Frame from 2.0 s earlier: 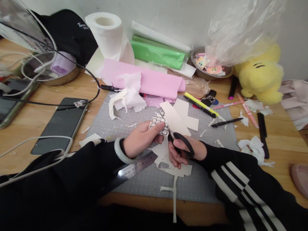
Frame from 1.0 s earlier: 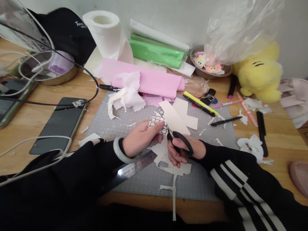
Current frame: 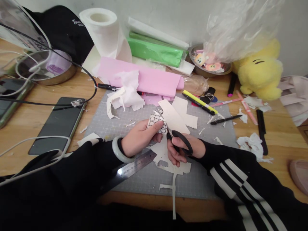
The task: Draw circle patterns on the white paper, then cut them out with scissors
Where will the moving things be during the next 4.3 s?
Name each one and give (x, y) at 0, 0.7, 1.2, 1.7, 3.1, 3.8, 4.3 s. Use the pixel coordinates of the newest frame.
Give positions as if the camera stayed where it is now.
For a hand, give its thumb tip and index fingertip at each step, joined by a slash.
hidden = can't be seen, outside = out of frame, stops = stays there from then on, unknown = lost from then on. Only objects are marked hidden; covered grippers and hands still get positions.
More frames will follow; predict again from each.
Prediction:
white paper piece with drawn circles: (157, 124) (157, 124) (157, 124) (157, 124) (151, 124) stops
left hand: (164, 122)/(160, 139) (164, 121)/(159, 139) (164, 121)/(158, 139) (163, 123)/(158, 140) (160, 122)/(149, 141) (157, 118)/(154, 136) (160, 117)/(162, 136)

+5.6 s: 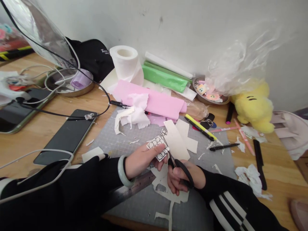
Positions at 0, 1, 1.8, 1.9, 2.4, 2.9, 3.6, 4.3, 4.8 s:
white paper piece with drawn circles: (158, 147) (156, 147) (158, 147) (158, 147) (158, 148) (159, 151) (156, 146) (159, 147) (157, 135)
left hand: (167, 143)/(167, 162) (167, 144)/(158, 165) (168, 148)/(166, 163) (169, 149)/(167, 164) (169, 147)/(168, 164) (170, 147)/(166, 168) (166, 141)/(162, 155) (171, 158)/(163, 161) (167, 145)/(165, 160)
right hand: (173, 168)/(178, 179) (177, 164)/(179, 179) (175, 162)/(177, 179) (176, 163)/(177, 179) (173, 165)/(176, 178) (178, 163)/(177, 179) (175, 161)/(176, 177) stops

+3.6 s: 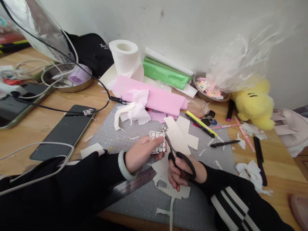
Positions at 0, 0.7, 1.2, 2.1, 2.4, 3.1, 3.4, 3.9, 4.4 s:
white paper piece with drawn circles: (157, 141) (160, 142) (158, 130) (158, 132) (159, 132) (154, 138) (150, 143) (159, 142) (160, 134)
left hand: (167, 136)/(164, 151) (173, 154)/(165, 156) (169, 140)/(167, 156) (161, 140)/(161, 135) (159, 141)/(160, 126) (163, 139)/(161, 137) (156, 133)/(153, 141) (167, 135)/(158, 143) (167, 135)/(158, 147)
right hand: (177, 156)/(178, 173) (176, 157)/(177, 173) (176, 155)/(177, 173) (177, 153)/(178, 171) (178, 150)/(178, 169) stops

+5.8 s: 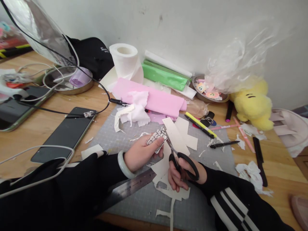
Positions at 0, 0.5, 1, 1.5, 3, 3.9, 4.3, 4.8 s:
white paper piece with drawn circles: (157, 139) (157, 138) (156, 137) (156, 135) (159, 138) (157, 135) stops
left hand: (165, 137)/(161, 154) (165, 137)/(162, 154) (164, 135)/(160, 151) (161, 132)/(160, 150) (166, 137)/(161, 150) (162, 134)/(159, 148) (159, 131)/(158, 141) (160, 131)/(158, 143)

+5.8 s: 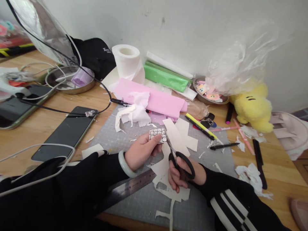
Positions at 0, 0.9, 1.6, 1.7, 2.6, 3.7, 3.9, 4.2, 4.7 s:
white paper piece with drawn circles: (158, 135) (161, 138) (164, 142) (164, 142) (161, 139) stops
left hand: (163, 134)/(160, 148) (167, 139)/(162, 150) (170, 146)/(162, 160) (170, 146)/(162, 158) (168, 138)/(166, 156) (167, 136)/(164, 154) stops

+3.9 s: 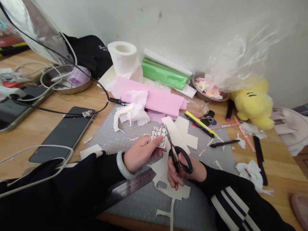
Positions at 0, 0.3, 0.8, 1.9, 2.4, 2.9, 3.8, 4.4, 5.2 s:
left hand: (166, 135)/(164, 153) (167, 136)/(164, 153) (167, 135)/(163, 153) (166, 138)/(163, 155) (167, 139)/(162, 158) stops

